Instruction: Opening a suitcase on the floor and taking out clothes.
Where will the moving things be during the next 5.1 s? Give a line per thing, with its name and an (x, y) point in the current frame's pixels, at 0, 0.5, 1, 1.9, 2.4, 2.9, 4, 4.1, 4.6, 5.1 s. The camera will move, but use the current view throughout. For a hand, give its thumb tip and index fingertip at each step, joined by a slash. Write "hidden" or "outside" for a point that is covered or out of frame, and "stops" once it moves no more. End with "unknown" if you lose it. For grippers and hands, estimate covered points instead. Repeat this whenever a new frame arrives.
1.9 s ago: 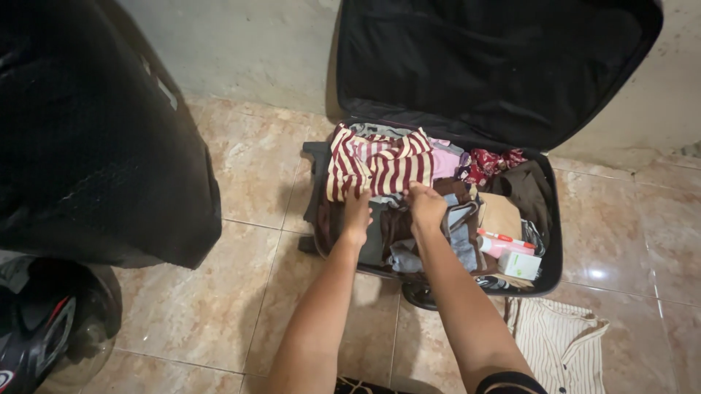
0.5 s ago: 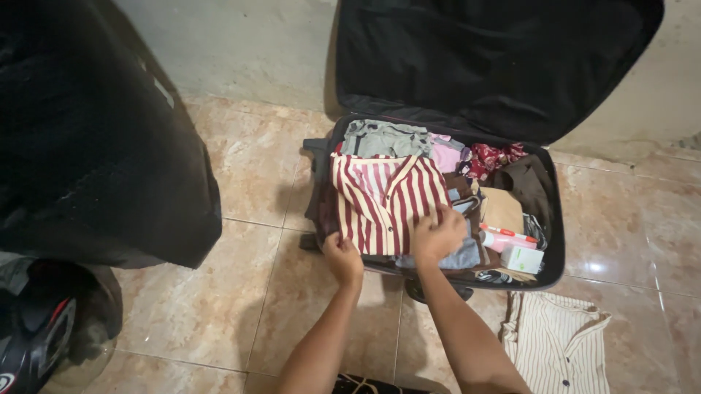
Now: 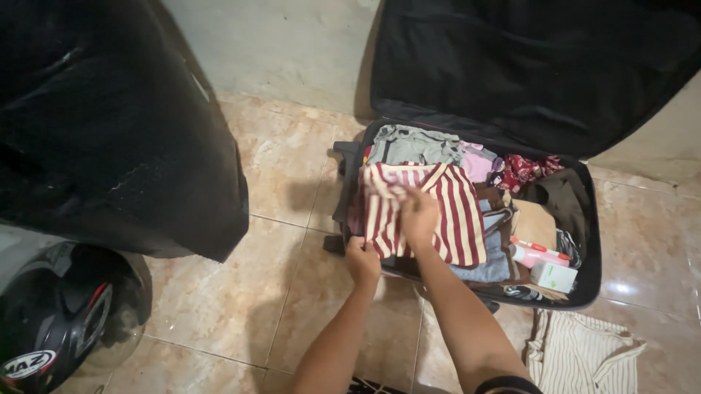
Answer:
maroon and cream striped shirt: (425, 211) (419, 211) (423, 214) (619, 334) (616, 361) (562, 366) (597, 379) stops
left hand: (370, 239)/(367, 241) (382, 232)/(367, 234) (390, 231)/(391, 223) (617, 358)/(625, 341) (629, 375)/(636, 360) (539, 384)/(535, 364) (524, 321)/(520, 299) (512, 312)/(507, 290) (427, 241)/(417, 220) (399, 236)/(388, 210)
right hand: (408, 200)/(405, 187) (453, 230)/(485, 228) (480, 239)/(481, 239) outside outside outside (586, 336)/(592, 325) (570, 322)/(574, 311) (481, 248)/(482, 238) (412, 208)/(415, 182)

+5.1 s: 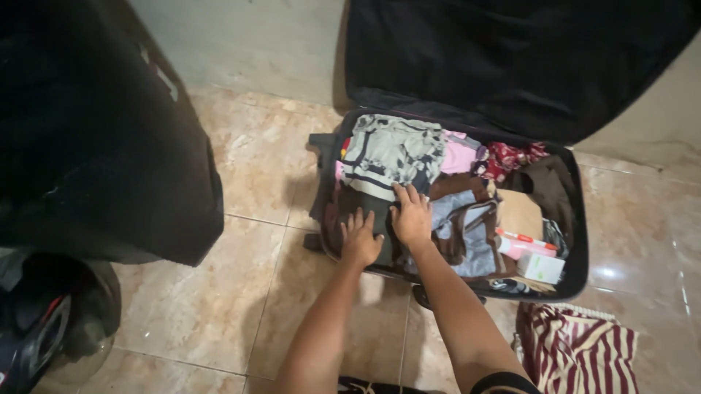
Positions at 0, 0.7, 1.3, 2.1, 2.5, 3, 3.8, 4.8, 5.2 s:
gray and black patterned garment: (392, 155) (386, 183) (389, 192) (415, 209) (498, 238) (641, 322) (610, 381) (584, 384) (584, 384)
left hand: (382, 237)/(370, 210) (355, 201)/(340, 200) (357, 200)/(357, 212) (386, 217)/(388, 190) (463, 249)/(466, 217) (604, 324)/(614, 293) (586, 378)/(587, 355) (550, 354)/(535, 332) (509, 304)/(504, 284)
right hand: (393, 209)/(396, 183) (425, 227)/(416, 217) (413, 219)/(414, 215) (452, 219)/(452, 197) (547, 261)/(549, 233) (700, 358)/outside outside (632, 382)/(647, 376) (561, 311)/(565, 298)

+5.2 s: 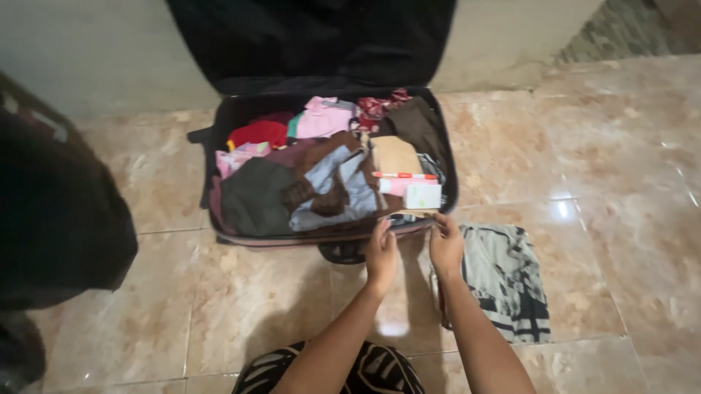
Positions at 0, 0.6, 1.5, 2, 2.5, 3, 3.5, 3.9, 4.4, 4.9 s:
light blue garment with brown trim: (331, 190) (331, 190) (331, 193) (339, 211) (375, 244) (477, 257) (524, 267) (500, 296) (504, 300) (506, 311)
left hand: (391, 233)/(385, 219) (314, 209)/(290, 183) (300, 217)/(289, 215) (308, 221)/(303, 227) (346, 248)/(339, 240) (438, 257)/(429, 240) (486, 264)/(480, 245) (465, 318)/(458, 291) (470, 309)/(462, 293) (426, 248)/(420, 235)
right hand: (435, 226)/(437, 214) (335, 206)/(341, 183) (352, 202)/(361, 210) (367, 214)/(366, 213) (410, 246)/(407, 234) (516, 272)/(516, 244) (554, 293)/(563, 270) (536, 317)/(556, 299) (545, 313)/(562, 295) (471, 247)/(481, 229)

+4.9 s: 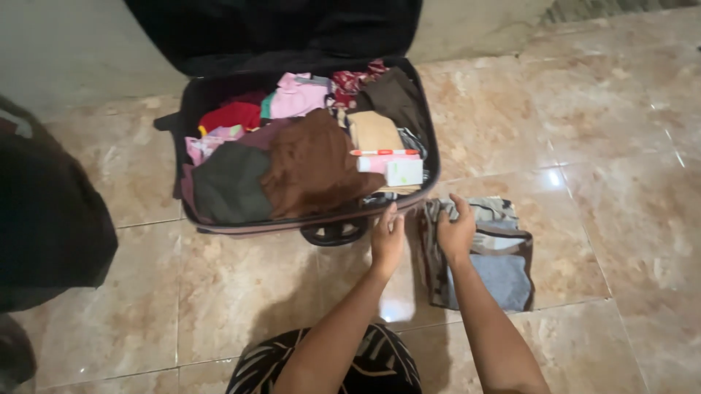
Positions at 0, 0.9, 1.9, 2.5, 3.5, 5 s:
brown pants: (314, 164) (301, 160) (304, 190) (329, 204) (495, 225) (490, 255)
left hand: (399, 216)/(394, 204) (313, 210)/(303, 193) (274, 228)/(244, 221) (279, 221)/(288, 212) (463, 229)/(464, 213) (391, 208)/(379, 190)
right hand: (444, 212)/(453, 194) (329, 188)/(329, 182) (338, 212)/(354, 199) (365, 202)/(354, 185) (545, 249)/(541, 223) (410, 192)/(407, 179)

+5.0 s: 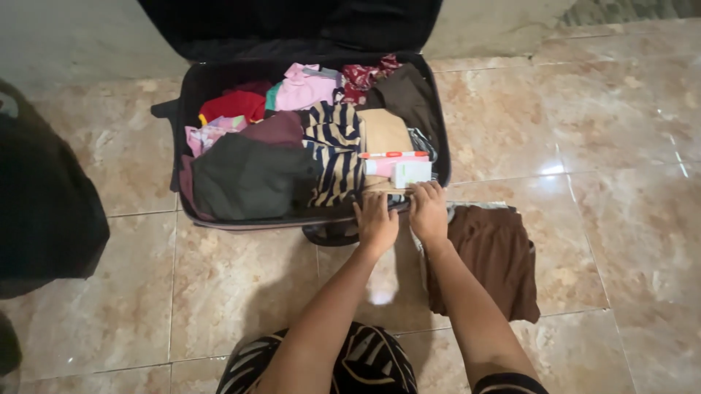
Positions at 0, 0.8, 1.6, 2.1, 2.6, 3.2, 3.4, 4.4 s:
small white box: (412, 174) (400, 179) (408, 221) (382, 254) (383, 237) (376, 228) stops
pink tube: (389, 166) (389, 166) (389, 166) (389, 166) (389, 166) (389, 166) (389, 166) (379, 154)
left hand: (394, 211)/(382, 192) (395, 209)/(377, 182) (395, 243)/(392, 222) (381, 269)/(381, 259) (384, 254)/(379, 245) (390, 198)/(389, 184) (376, 187)/(367, 168) (372, 177)/(359, 154)
right hand: (415, 197)/(413, 184) (401, 193)/(418, 167) (410, 233)/(414, 217) (386, 261)/(382, 256) (387, 249)/(387, 238) (427, 205)/(427, 197) (412, 182)/(413, 172) (384, 164)/(402, 139)

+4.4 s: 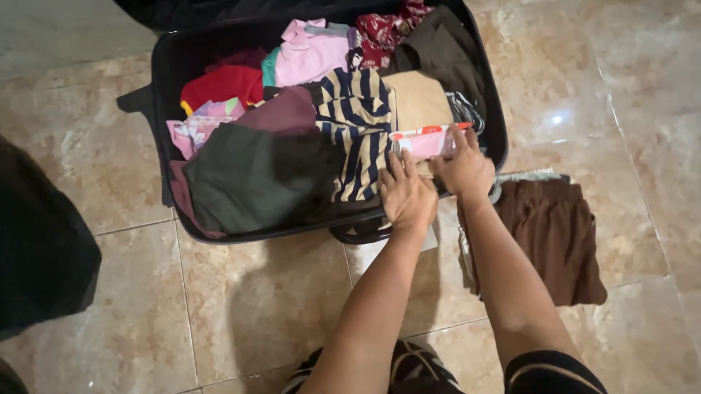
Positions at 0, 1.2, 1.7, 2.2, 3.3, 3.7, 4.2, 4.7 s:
pink tube: (425, 144) (474, 221) (449, 230) stops
orange and white toothbrush: (432, 129) (432, 129) (432, 129) (432, 129) (431, 163) (460, 158) (465, 234) (435, 230)
left hand: (422, 176)/(402, 149) (465, 230)/(465, 199) (431, 253)/(415, 233) (444, 249)/(428, 229) (424, 169)/(409, 147) (432, 184)/(412, 150) (434, 263)/(425, 236) (421, 260)/(409, 242)
right hand: (434, 158)/(455, 124) (485, 241)/(480, 229) (461, 251)/(460, 243) (451, 245)/(463, 239) (429, 168)/(435, 156) (467, 165)/(468, 153) (462, 245)/(469, 239) (441, 240)/(445, 238)

